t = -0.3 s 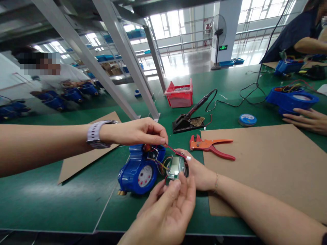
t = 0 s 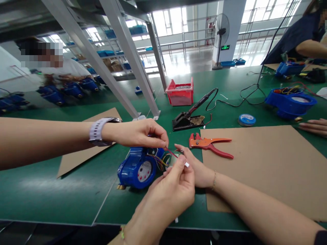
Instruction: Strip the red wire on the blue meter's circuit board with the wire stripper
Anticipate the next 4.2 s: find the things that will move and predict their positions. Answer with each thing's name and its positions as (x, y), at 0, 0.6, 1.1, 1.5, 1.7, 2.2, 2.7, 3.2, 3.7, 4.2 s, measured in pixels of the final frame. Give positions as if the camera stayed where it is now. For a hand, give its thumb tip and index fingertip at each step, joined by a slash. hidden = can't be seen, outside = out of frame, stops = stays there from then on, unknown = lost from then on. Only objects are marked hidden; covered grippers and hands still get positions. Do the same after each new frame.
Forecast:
blue water meter: (139, 168) (139, 168) (139, 168) (139, 168) (139, 168) (142, 162) (143, 161) (143, 163) (179, 162) (186, 161)
green LCD circuit board with white spool: (175, 163) (176, 161) (178, 162) (178, 162) (178, 162) (179, 162) (179, 163) (179, 160) (218, 157) (221, 156)
red and black wire lead: (175, 146) (173, 143) (173, 143) (173, 143) (173, 143) (173, 143) (173, 143) (170, 141) hidden hidden
right hand: (174, 176)/(174, 147) (178, 183)/(179, 142) (185, 181)/(180, 146) (194, 165)/(183, 148) (194, 162)/(184, 148) (177, 186)/(182, 149) (170, 182)/(180, 150) (171, 180)/(179, 149) (224, 174)/(224, 148) (232, 182)/(228, 138)

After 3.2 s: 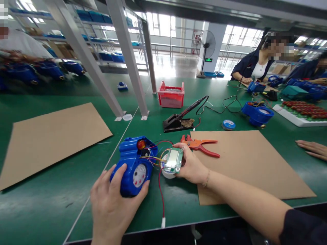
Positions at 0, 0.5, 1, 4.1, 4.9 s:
blue water meter: (134, 165) (181, 161) (190, 160) (209, 149) (209, 149)
green LCD circuit board with white spool: (173, 161) (208, 157) (213, 156) stops
orange and red wire stripper: (195, 144) (195, 144) (195, 144) (294, 186) (272, 164)
red and black wire lead: (165, 142) hidden hidden (202, 150) (215, 129)
left hand: (145, 179)/(125, 165) (182, 176)/(164, 160) (186, 176)/(173, 159) (210, 173)/(208, 171) (223, 124)/(210, 132)
right hand: (167, 180)/(174, 150) (214, 171)/(214, 149) (222, 177)/(217, 139) (279, 204)/(259, 182) (262, 180)/(254, 168)

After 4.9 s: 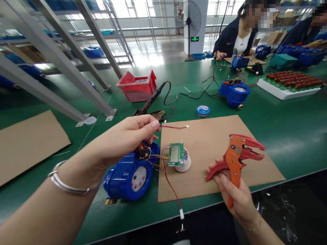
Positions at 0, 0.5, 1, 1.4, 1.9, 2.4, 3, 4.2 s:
orange and red wire stripper: (234, 158) (235, 158) (218, 165) (207, 173) (202, 173) (202, 164) (191, 175) (205, 182)
red and black wire lead: (171, 127) (186, 163) (181, 183) (178, 183) (173, 167) (174, 166) (166, 198) (183, 175)
left hand: (163, 123)/(157, 134) (177, 166)/(175, 169) (175, 189)/(176, 187) (171, 186)/(172, 193) (167, 175)/(166, 174) (173, 179)/(172, 168) (188, 201)/(188, 189) (179, 180)/(176, 187)
right hand: (223, 176)/(219, 163) (225, 178)/(220, 161) (207, 211)/(198, 178) (197, 223)/(187, 187) (201, 231)/(186, 189) (193, 192)/(199, 157) outside/(166, 193) outside/(176, 200)

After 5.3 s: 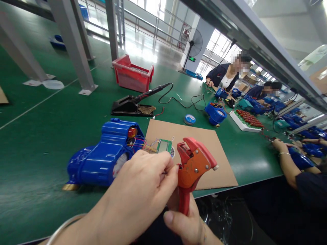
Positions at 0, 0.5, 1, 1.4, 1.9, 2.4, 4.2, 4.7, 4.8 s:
left hand: (173, 166)/(164, 183) (171, 165)/(164, 181) (170, 168)/(167, 182) (171, 167)/(168, 183) (170, 168)/(169, 182) (171, 169)/(170, 182) (168, 167)/(169, 181) (169, 170)/(170, 184) (170, 170)/(171, 184)
right hand: (163, 225)/(157, 172) (165, 228)/(159, 170) (167, 224)/(160, 177) (170, 217)/(161, 177) (167, 211)/(167, 173) (169, 220)/(162, 174) (167, 214)/(153, 196) (166, 209)/(158, 176) unknown

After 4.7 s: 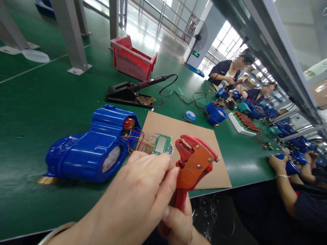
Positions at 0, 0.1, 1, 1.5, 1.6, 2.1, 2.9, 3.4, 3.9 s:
orange and red wire stripper: (192, 169) (192, 169) (194, 173) (215, 174) (220, 172) (219, 180) (191, 203) (190, 205) (190, 202)
red and black wire lead: hidden hidden hidden (180, 167) (181, 169) (150, 167) (157, 194) stops
left hand: (169, 170)/(168, 185) (171, 170)/(169, 186) (171, 175)/(167, 187) (171, 168)/(170, 181) (171, 170)/(171, 178) (145, 174)/(142, 180) (155, 190)/(144, 206) (161, 191)/(147, 210) (159, 194)/(144, 212)

